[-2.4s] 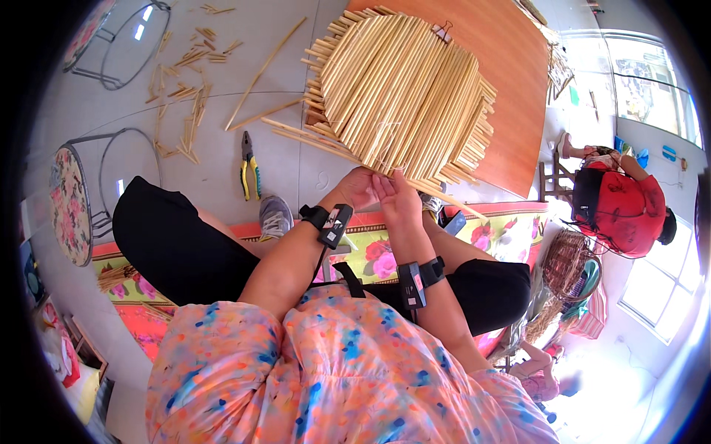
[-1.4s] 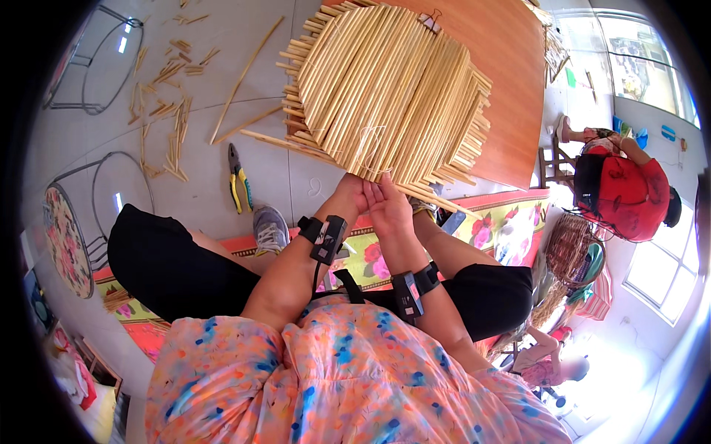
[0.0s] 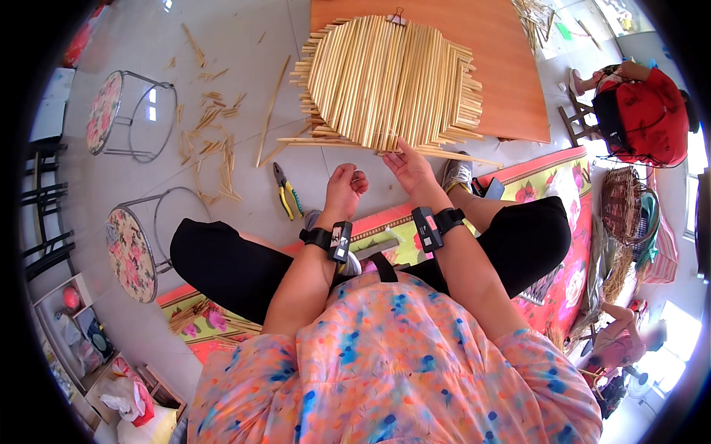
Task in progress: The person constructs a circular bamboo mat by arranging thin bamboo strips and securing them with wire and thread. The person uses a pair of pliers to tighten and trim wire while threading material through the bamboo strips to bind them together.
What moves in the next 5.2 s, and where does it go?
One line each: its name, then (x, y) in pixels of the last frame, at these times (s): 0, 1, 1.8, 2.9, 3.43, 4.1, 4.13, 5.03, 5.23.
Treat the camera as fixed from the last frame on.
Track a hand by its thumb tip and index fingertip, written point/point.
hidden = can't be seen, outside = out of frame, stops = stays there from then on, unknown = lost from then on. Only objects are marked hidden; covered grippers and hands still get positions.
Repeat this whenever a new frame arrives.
round bamboo strip mat: (384, 84) (383, 79) (382, 72) stops
left hand: (350, 165)/(353, 167) (362, 168)/(365, 174) (346, 159)/(351, 163) (354, 157)/(359, 161) (361, 156)/(366, 160) (386, 145)/(383, 147) (386, 145)/(383, 147) (383, 149)/(382, 155) (379, 148)/(379, 154)
right hand: (399, 140)/(397, 142) (394, 134)/(391, 138) (389, 129)/(387, 133) (381, 145)/(378, 150) (385, 145)/(386, 146) (387, 151)/(384, 156) (386, 153)/(383, 157) (384, 142)/(385, 143) (384, 142)/(384, 142)

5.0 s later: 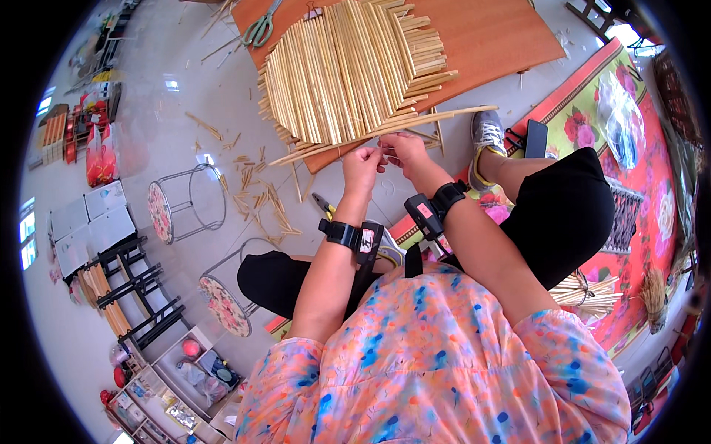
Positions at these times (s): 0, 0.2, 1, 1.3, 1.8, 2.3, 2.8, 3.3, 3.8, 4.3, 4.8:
thin white thread: (380, 148) (379, 148) (377, 137) (375, 137) (380, 134) (391, 132) (397, 145) (400, 149) (387, 145) (383, 139) (376, 140)
left hand: (381, 148)/(385, 154) (377, 149)/(381, 154) (372, 152)/(369, 154) (373, 155)/(369, 158) (375, 147)/(369, 150) (373, 145)/(369, 148) (388, 146)/(392, 150) (391, 144)/(394, 147) (382, 151)/(379, 149) (381, 137)/(377, 139) (376, 142)/(372, 144)
right hand: (383, 139)/(385, 139) (383, 139)/(384, 139) (387, 133)/(387, 135) (388, 132)/(389, 131) (394, 136)/(389, 133) (411, 149)/(410, 148) (409, 160)/(409, 162) (428, 152)/(433, 136) (388, 127)/(392, 137) (387, 126)/(390, 135) (383, 126)/(387, 135)

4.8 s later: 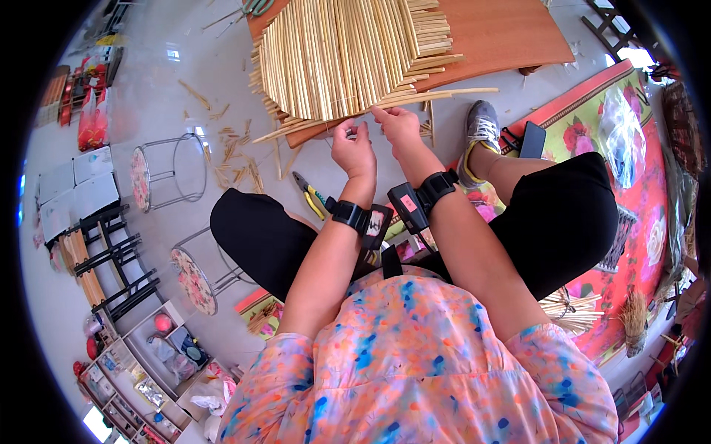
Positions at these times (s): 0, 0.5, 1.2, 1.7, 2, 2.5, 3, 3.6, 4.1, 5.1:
round bamboo strip mat: (341, 54) (343, 49) (343, 50) (341, 53) (335, 53) (334, 50) (336, 50) (345, 47) (349, 38) (352, 37)
thin white thread: (363, 121) (359, 116) (365, 114) (368, 116) (364, 117) (375, 114) (378, 116) (368, 114) (362, 113) (365, 108)
left hand: (363, 124)/(359, 124) (360, 118)/(360, 122) (364, 116)/(359, 118) (367, 118)/(369, 122) (367, 122)/(368, 123) (379, 122)/(381, 128) (381, 125)/(381, 129) (368, 124)/(364, 120) (371, 80)/(367, 49) (372, 84)/(379, 60)

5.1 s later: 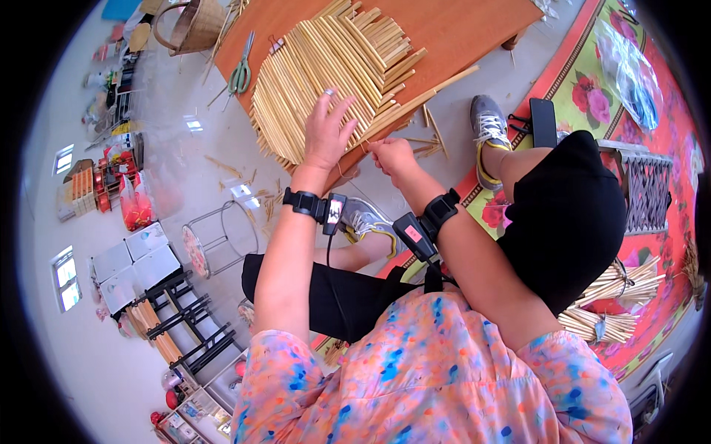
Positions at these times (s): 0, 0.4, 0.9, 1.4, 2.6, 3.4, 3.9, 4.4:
round bamboo strip mat: (322, 87) (323, 88) (318, 93) (311, 104) stops
thin white thread: (364, 145) (367, 142) (374, 145) (378, 147) (384, 142) (381, 145) (382, 147) (370, 157)
left hand: (357, 124)/(353, 100) (359, 142)/(368, 136) (364, 140)/(369, 139) (357, 148)/(358, 140) (405, 168)/(415, 174) (384, 154)/(390, 156) (384, 155)/(397, 158) (359, 164)/(380, 159)
right hand: (368, 144)/(370, 150) (367, 140)/(368, 147) (380, 147)/(381, 151) (393, 161)/(397, 165) (394, 149)/(392, 152) (399, 148)/(402, 148) (395, 150)/(393, 153) (388, 157)/(383, 156)

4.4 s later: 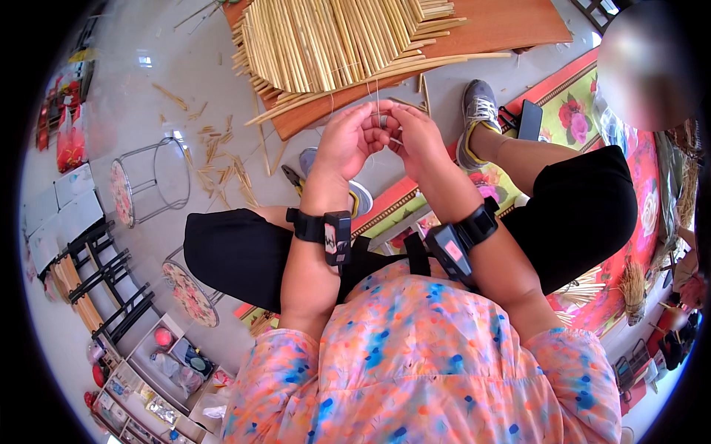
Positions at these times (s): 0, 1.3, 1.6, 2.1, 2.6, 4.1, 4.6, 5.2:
thin white thread: (378, 101) (371, 101) (368, 112) (365, 117) (364, 109) (369, 113) stops
left hand: (367, 103)/(390, 106) (356, 113)/(378, 114) (359, 123)/(384, 123) (366, 132)/(378, 133) (377, 133)/(386, 134) (375, 146)/(380, 143) stops
right hand: (396, 107)/(387, 105) (381, 143)/(377, 123) (384, 156)/(378, 152) (385, 159)/(382, 161) (393, 146)/(397, 124) (389, 148)/(388, 147) stops

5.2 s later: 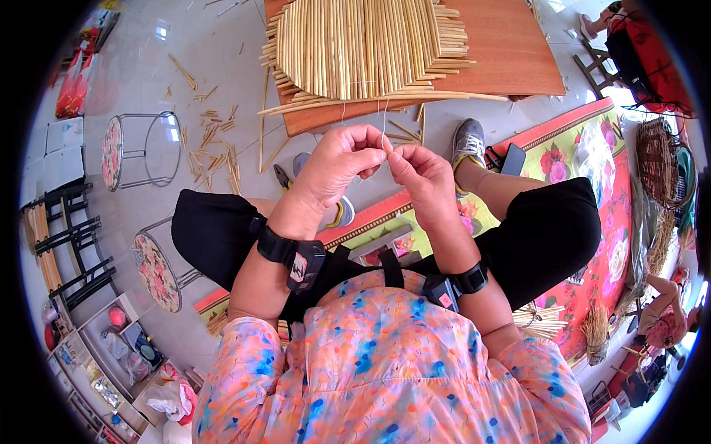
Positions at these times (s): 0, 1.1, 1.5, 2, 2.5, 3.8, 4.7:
left hand: (384, 154)/(388, 150) (381, 154)/(383, 152) (381, 155)/(383, 154) (384, 158)/(383, 157) (383, 154)/(384, 151) (380, 155)/(380, 157) (378, 156)/(374, 156)

